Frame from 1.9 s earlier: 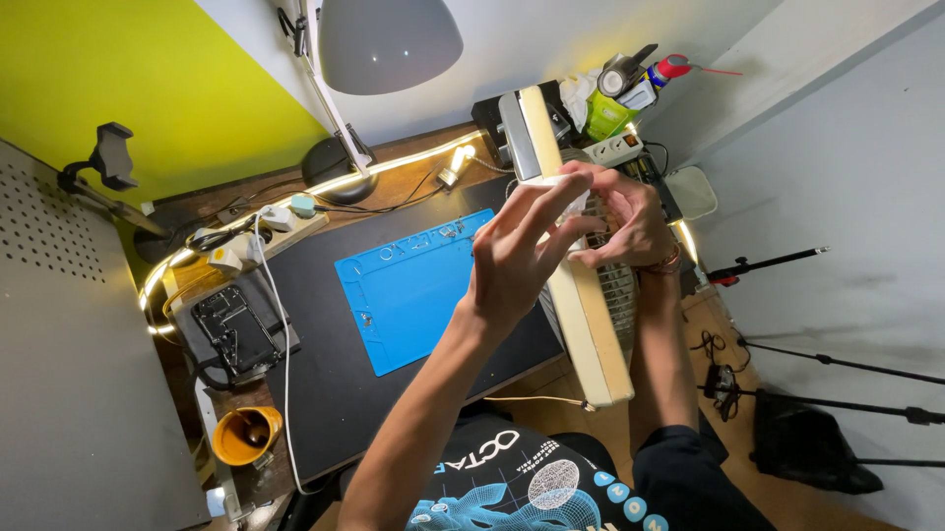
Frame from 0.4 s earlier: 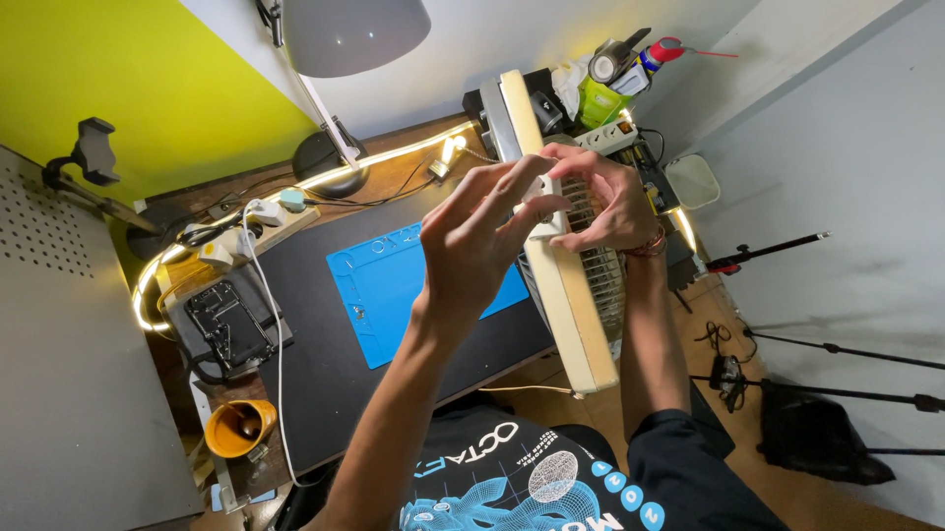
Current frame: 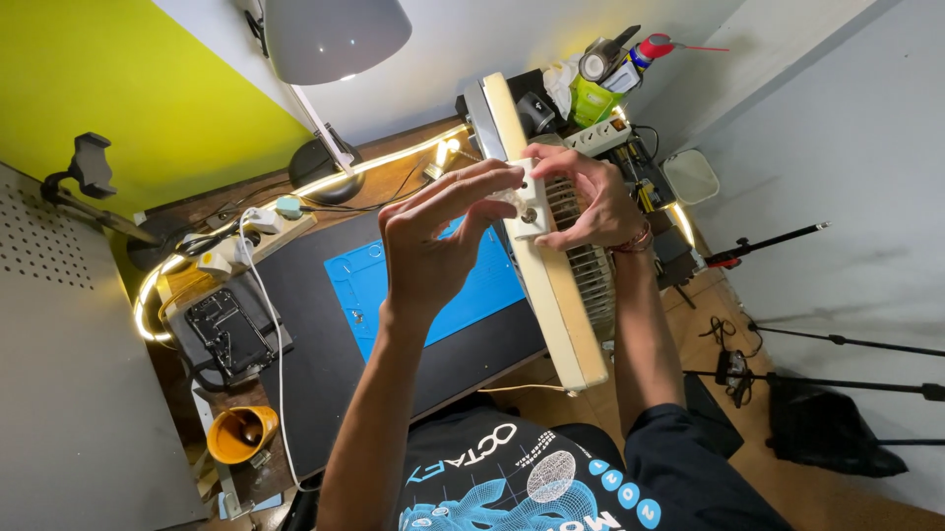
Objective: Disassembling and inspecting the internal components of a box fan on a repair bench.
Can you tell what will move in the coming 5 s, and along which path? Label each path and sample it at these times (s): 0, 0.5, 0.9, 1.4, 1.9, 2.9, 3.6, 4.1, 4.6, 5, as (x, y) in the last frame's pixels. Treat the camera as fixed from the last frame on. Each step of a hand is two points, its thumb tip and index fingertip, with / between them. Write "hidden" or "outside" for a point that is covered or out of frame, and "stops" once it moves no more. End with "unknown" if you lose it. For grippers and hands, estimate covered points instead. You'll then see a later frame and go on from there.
small white socket block: (527, 199) (508, 209) (504, 216) (503, 215) (517, 210) (526, 203) (531, 199) (540, 194) (537, 203) (530, 202)
clear and yellow screwdriver: (505, 196) (489, 210) (474, 200) (478, 199) (484, 203) (511, 171) (516, 181) (520, 175) stops
left hand: (516, 204)/(523, 178) (500, 214)/(506, 190) (502, 207)/(480, 173) (490, 211)/(492, 173) (503, 204)/(521, 174) (531, 182)/(533, 151) (536, 194)/(526, 153) (532, 182)/(528, 157) (558, 171)/(533, 158) (546, 188)/(528, 170)
right hand: (536, 242)/(532, 175) (517, 251)/(510, 182) (508, 256)/(503, 188) (509, 252)/(504, 188) (521, 246)/(521, 176) (530, 242)/(529, 175) (537, 242)/(534, 173) (546, 240)/(544, 171) (535, 243)/(535, 177) (538, 244)/(540, 178)

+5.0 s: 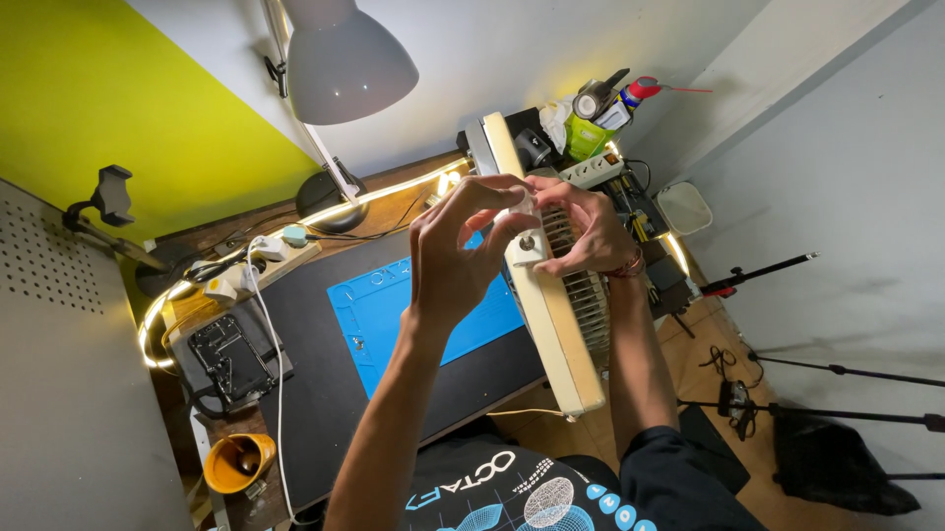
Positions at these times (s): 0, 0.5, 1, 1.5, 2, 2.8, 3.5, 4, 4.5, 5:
cream box fan: (552, 283) (552, 283) (552, 283) (517, 292) (472, 303) stops
round fan grille: (586, 288) (586, 288) (586, 288) (554, 300) (484, 294) stops
small white socket block: (526, 232) (531, 229) (538, 227) (483, 245) (374, 319) (375, 323) (373, 325) (361, 330) (391, 285) (599, 262)
clear and yellow screwdriver: (517, 205) (514, 214) (527, 199) (425, 222) (288, 336) (299, 340) (296, 347) (279, 346) (326, 257) (567, 175)
left hand: (540, 218)/(523, 202) (509, 223)/(544, 175) (542, 209)/(542, 161) (447, 233)/(416, 195) (253, 339)/(249, 320) (263, 351)/(256, 341) (273, 353)/(256, 339) (263, 344)/(236, 337) (319, 243)/(289, 223) (577, 179)/(558, 150)
right hand: (534, 271)/(535, 209) (535, 268)/(533, 203) (540, 265)/(538, 200) (485, 281)/(472, 228) (366, 353)/(338, 315) (357, 349)/(336, 314) (360, 354)/(338, 320) (348, 362)/(327, 326) (370, 314)/(366, 275) (605, 260)/(621, 225)

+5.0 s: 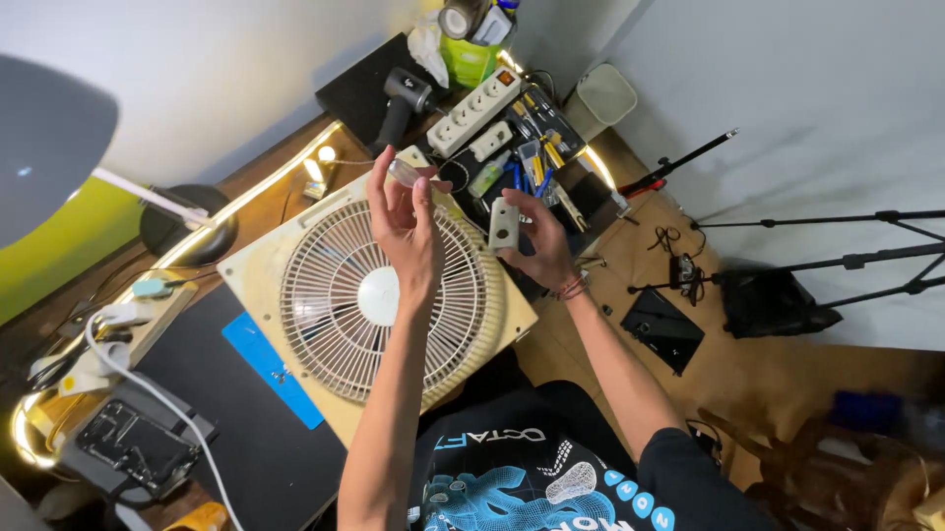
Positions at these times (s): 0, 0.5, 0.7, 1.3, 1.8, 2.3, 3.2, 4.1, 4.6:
small white socket block: (503, 224) (572, 168) (551, 155) (521, 117) stops
clear and yellow screwdriver: (409, 176) (525, 164) (527, 169) (512, 145) (437, 199) (458, 206) (502, 221) stops
left hand: (423, 178)/(387, 147) (548, 157)/(530, 148) (548, 160)/(530, 154) (534, 135)/(513, 126) (450, 187)/(419, 185) (351, 313)/(299, 331) (375, 365)/(331, 365) (392, 366)/(337, 392) (367, 368)/(320, 396)
right hand: (495, 247)/(503, 200) (596, 158)/(587, 131) (568, 150)/(572, 125) (534, 117)/(549, 87) (473, 223)/(455, 210) (458, 241)/(470, 234) (506, 238)/(513, 236) (465, 279)/(459, 238) (441, 273)/(441, 231)

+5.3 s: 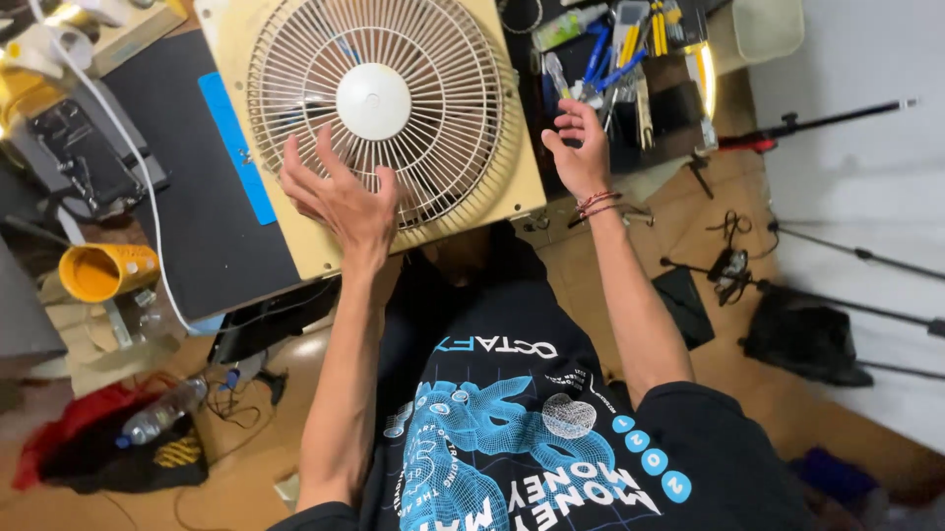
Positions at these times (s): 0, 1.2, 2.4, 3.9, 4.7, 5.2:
cream box fan: (376, 111) (384, 115) (379, 107) (383, 106) (375, 102) (384, 136)
round fan grille: (374, 102) (375, 104) (377, 106) (383, 108) (391, 98) (385, 135)
left hand: (378, 169)/(327, 129) (271, 210)/(256, 192) (291, 111)/(243, 134) (266, 178)/(272, 191) (279, 178)/(275, 192) (304, 216)/(291, 224)
right hand: (548, 132)/(559, 105) (422, 114)/(455, 58) (443, 51)/(481, 20) (464, 18)/(493, 25) (523, 108)/(533, 91) (548, 151)/(535, 129)

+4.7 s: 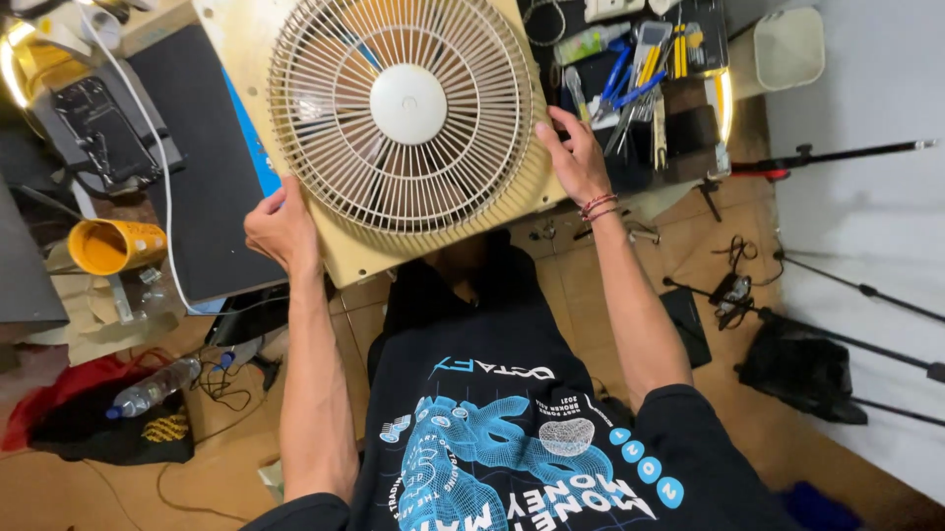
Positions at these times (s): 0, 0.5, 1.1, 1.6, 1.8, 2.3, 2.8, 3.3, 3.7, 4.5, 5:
cream box fan: (391, 106) (392, 131) (402, 197) (431, 201) (433, 202) (433, 214) (415, 121) (418, 91) (417, 108) (409, 105) (403, 105)
round fan grille: (408, 105) (396, 137) (415, 218) hidden hidden hidden (395, 152) (404, 133) (413, 138) (390, 137) (398, 105)
left hand: (290, 175)/(285, 188) (311, 215)/(298, 222) (330, 289)/(317, 271) (339, 288)/(318, 270) (351, 300)/(322, 287) (322, 302)/(321, 287) (294, 231)/(290, 211) (318, 216)/(301, 202) (309, 221)/(297, 209) (307, 232)/(281, 214) (335, 204)/(278, 168)
right hand: (536, 127)/(548, 110) (558, 170)/(547, 147) (544, 247)/(551, 227) (515, 269)/(553, 235) (506, 272)/(546, 239) (451, 297)/(460, 292) (376, 254)/(372, 239) (369, 245)/(359, 217) (366, 252)/(373, 219) (357, 251)/(352, 223) (474, 136)/(503, 97)

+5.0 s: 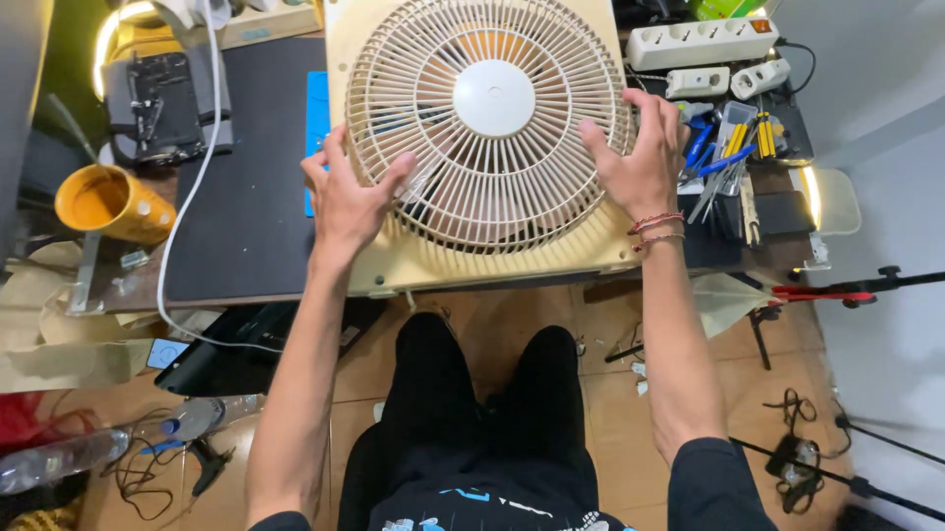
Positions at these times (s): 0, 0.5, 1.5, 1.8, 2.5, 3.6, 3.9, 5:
left hand: (408, 158)/(343, 127) (429, 104)/(352, 80) (412, 90)/(347, 98) (424, 49)/(375, 8) (647, 82)/(640, 78) (648, 91)/(640, 79) (654, 120)/(667, 103) (660, 202)/(660, 188)
right hand: (585, 126)/(620, 98) (622, 98)/(656, 100) (633, 92)/(662, 108) (655, 42)/(660, 78) (633, 101)/(625, 95) (675, 101)/(665, 107) (725, 159)/(718, 159) (722, 177)/(720, 160)

